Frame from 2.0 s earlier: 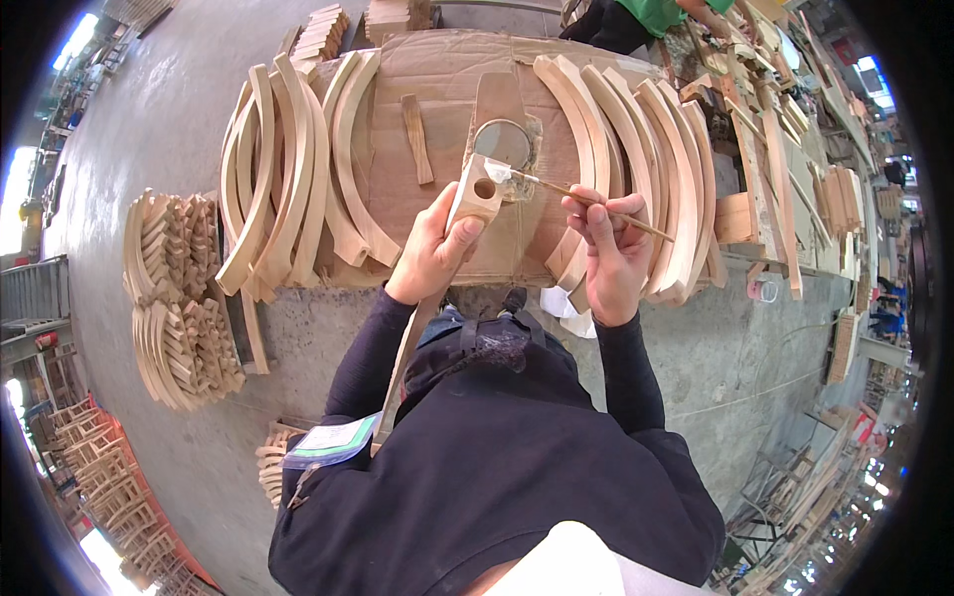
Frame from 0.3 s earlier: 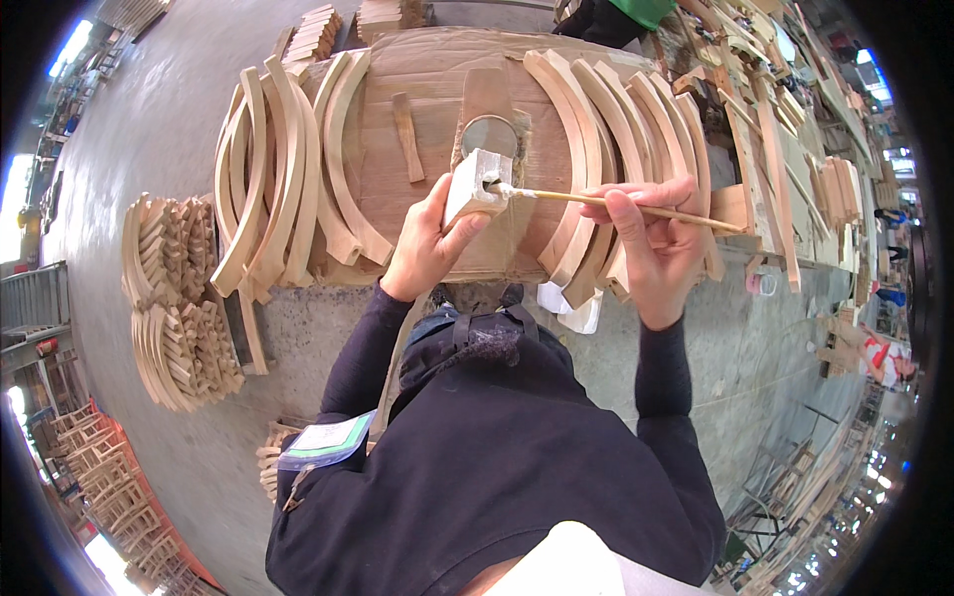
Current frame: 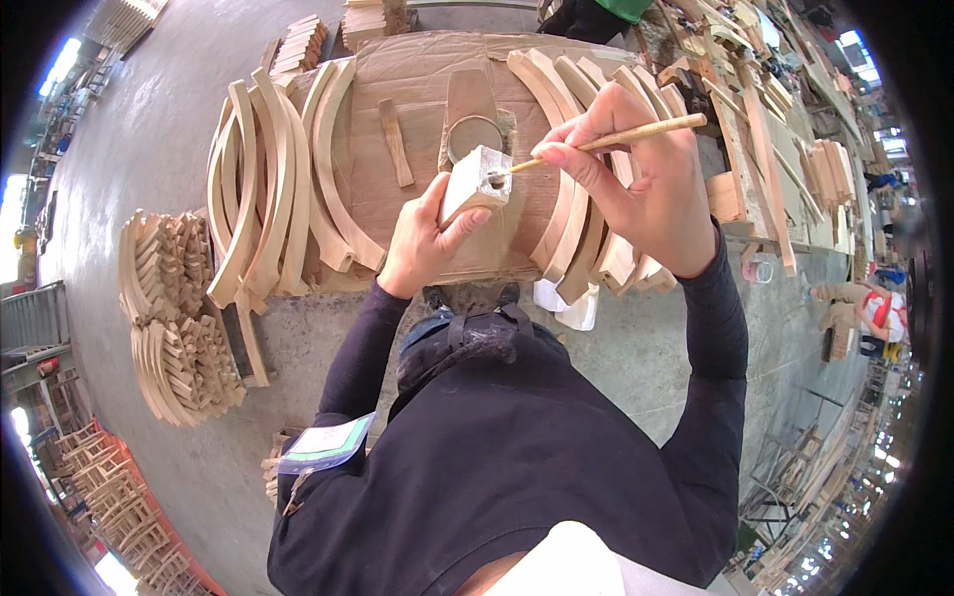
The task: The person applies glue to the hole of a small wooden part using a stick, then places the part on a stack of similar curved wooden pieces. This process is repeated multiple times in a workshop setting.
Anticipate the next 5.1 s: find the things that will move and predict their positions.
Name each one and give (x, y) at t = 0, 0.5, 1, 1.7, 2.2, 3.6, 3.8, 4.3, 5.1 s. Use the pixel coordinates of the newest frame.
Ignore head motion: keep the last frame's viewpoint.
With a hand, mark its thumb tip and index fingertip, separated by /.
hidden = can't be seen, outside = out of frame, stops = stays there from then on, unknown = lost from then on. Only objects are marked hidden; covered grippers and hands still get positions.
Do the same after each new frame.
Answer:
curved wooden piece with end hole: (456, 216) (455, 208) (452, 195) (419, 276) (422, 275) (448, 209) (451, 203) (458, 185) (459, 174)
thin wooden glue stick: (596, 143) (597, 109) (631, 156) (568, 189) (579, 198) (583, 189) (586, 190) (575, 205) (593, 190)
left hand: (489, 214)/(466, 191) (490, 206)/(467, 174) (487, 196)/(467, 158) (458, 185)/(471, 166) (453, 183)/(470, 165) (470, 205)/(483, 178) (472, 200)/(485, 176) (488, 187)/(484, 165) (483, 178)/(482, 153)
right hand: (553, 155)/(587, 147) (557, 119)/(578, 122) (612, 144)/(642, 154) (575, 195)/(595, 195) (601, 216)/(623, 217) (588, 210)/(613, 219) (592, 212)/(615, 222) (575, 224)/(599, 232) (596, 209)/(618, 221)

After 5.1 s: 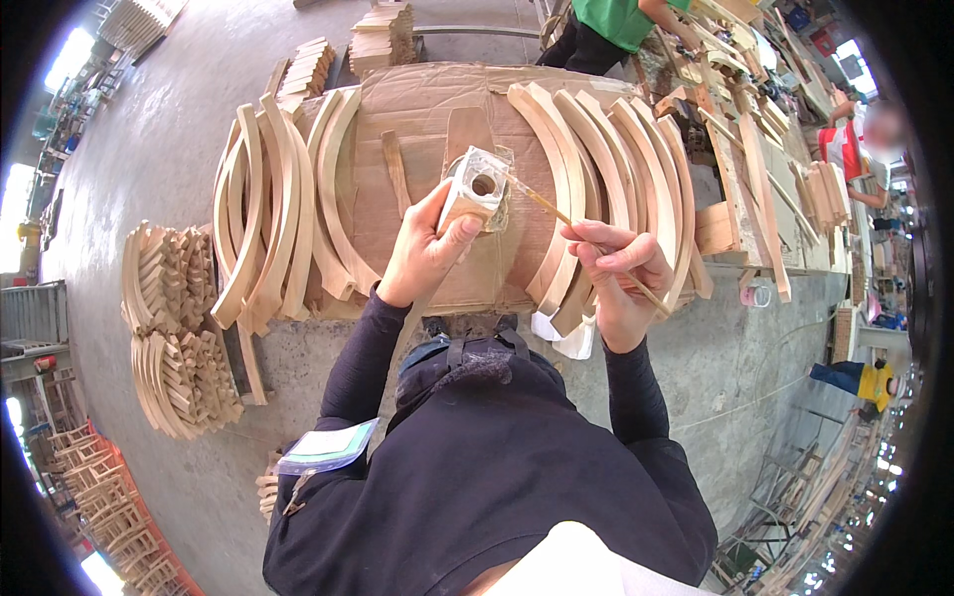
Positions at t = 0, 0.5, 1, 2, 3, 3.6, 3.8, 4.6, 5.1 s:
curved wooden piece with end hole: (456, 215) (454, 214) (449, 213) (427, 192) (404, 165) (533, 186) (607, 183) (782, 211) (768, 206)
thin wooden glue stick: (581, 232) (581, 228) (591, 226) (495, 251) (570, 227) hidden hidden (795, 223) (792, 220)
left hand: (477, 220)/(479, 193) (475, 223)/(480, 193) (475, 219)/(467, 182) (462, 194)/(436, 172) (389, 169)/(378, 147) (568, 281)/(606, 282) (582, 273)/(634, 286) (493, 278)/(503, 270) (475, 297)/(474, 292)
right hand: (584, 251)/(604, 263) (587, 247)/(606, 259) (613, 253)/(635, 262) (489, 262)/(519, 280) (543, 254)/(549, 258) (557, 154)/(525, 166) (592, 168)/(579, 167) (781, 219)/(790, 206) (773, 218)/(774, 216)

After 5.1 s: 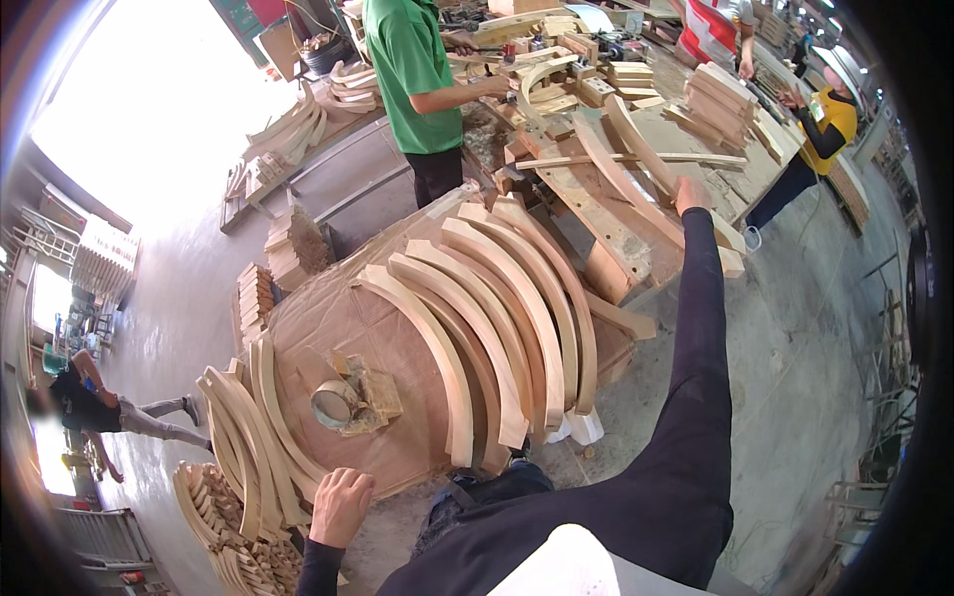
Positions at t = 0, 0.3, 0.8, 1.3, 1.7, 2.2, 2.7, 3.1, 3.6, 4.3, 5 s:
thin wooden glue stick: (685, 180) (680, 181) (568, 336) stops
left hand: (371, 491)/(370, 487) (373, 480)/(372, 475) (362, 478)/(361, 478) (370, 476)/(365, 477) (363, 468)/(360, 464) stops
right hand: (677, 187)/(679, 182) (666, 181)/(663, 158) (527, 354)/(535, 326) (530, 357)/(536, 331) (535, 355)/(536, 340) (534, 352)/(534, 351) stops

